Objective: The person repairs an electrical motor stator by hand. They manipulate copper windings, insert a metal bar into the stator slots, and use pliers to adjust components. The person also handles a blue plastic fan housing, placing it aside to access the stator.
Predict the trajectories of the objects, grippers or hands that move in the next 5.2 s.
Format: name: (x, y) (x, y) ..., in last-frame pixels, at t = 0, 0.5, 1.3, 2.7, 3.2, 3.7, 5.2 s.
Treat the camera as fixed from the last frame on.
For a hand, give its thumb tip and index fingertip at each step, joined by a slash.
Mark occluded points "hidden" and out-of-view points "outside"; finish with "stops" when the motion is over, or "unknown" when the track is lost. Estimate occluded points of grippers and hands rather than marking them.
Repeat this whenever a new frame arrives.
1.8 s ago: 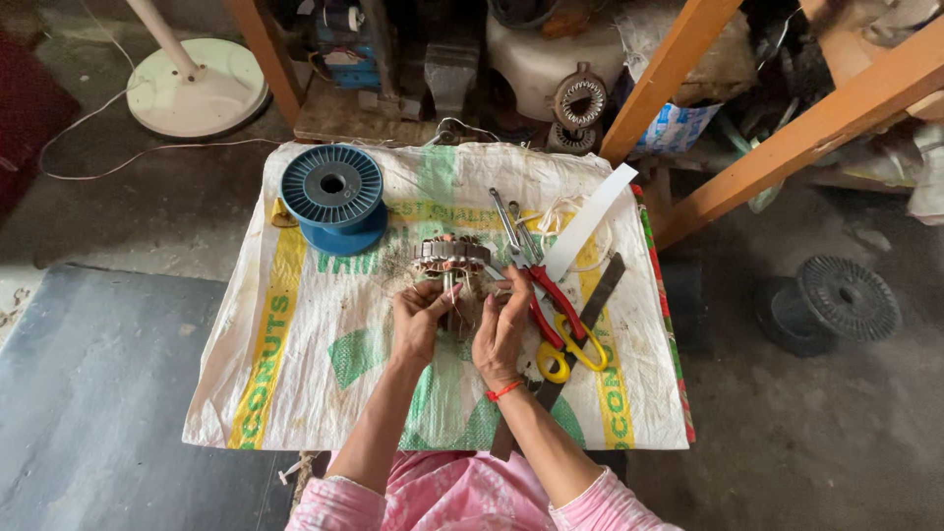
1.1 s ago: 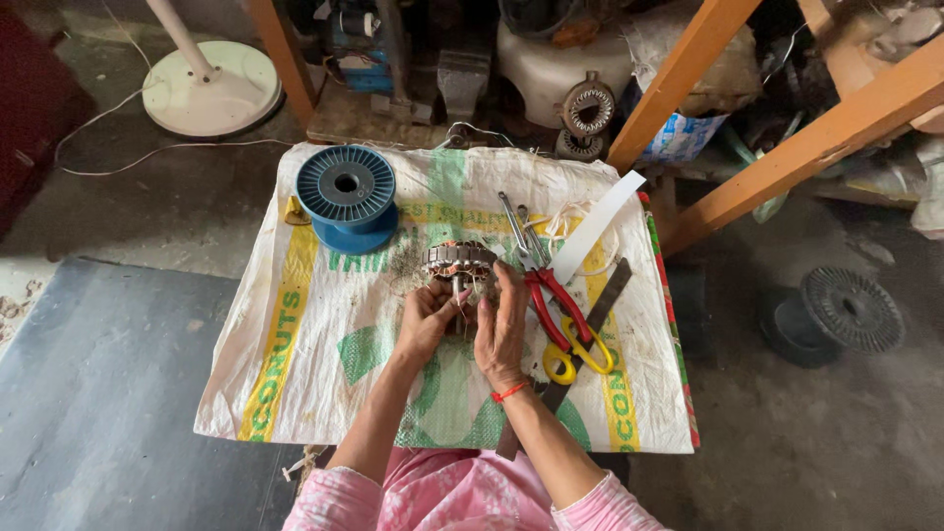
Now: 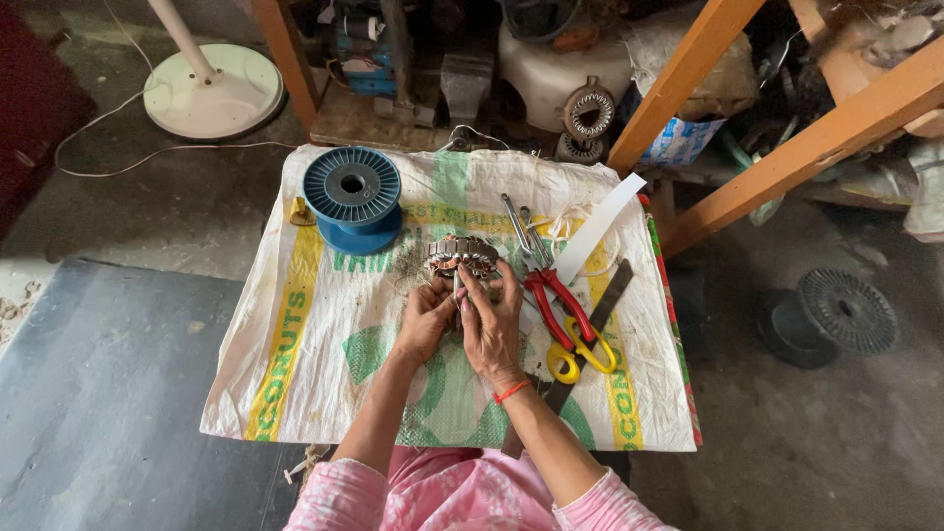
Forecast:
right hand: (466, 299)/(462, 268) (470, 298)/(465, 268) (481, 298)/(507, 262) (480, 298)/(491, 264) (462, 267)/(475, 235) stops

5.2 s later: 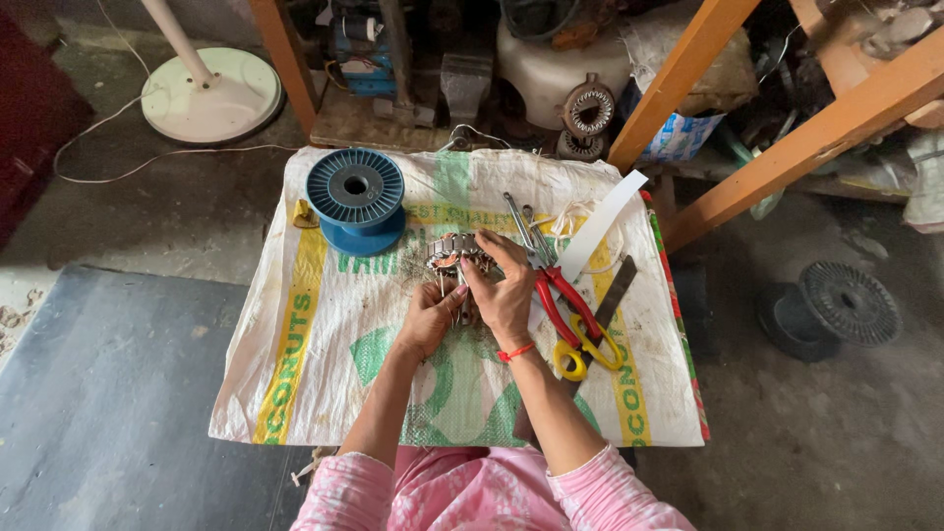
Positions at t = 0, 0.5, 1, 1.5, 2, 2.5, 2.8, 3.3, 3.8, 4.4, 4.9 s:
right hand: (466, 258)/(480, 233) (468, 258)/(484, 234) (467, 256)/(479, 235) (467, 255)/(478, 233) (466, 258)/(479, 233) (467, 255)/(481, 233) (467, 255)/(480, 233) (463, 256)/(484, 235) (503, 253)/(508, 226) (484, 272)/(504, 233) (474, 275)/(502, 232)

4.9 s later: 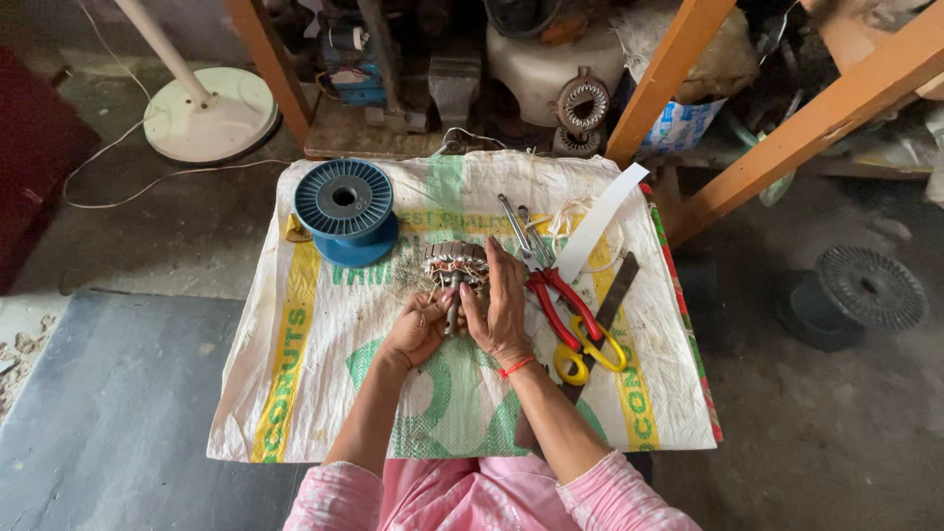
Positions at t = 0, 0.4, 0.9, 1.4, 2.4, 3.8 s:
right hand: (464, 285)/(490, 238) (469, 275)/(489, 240) (467, 270)/(489, 242) stops

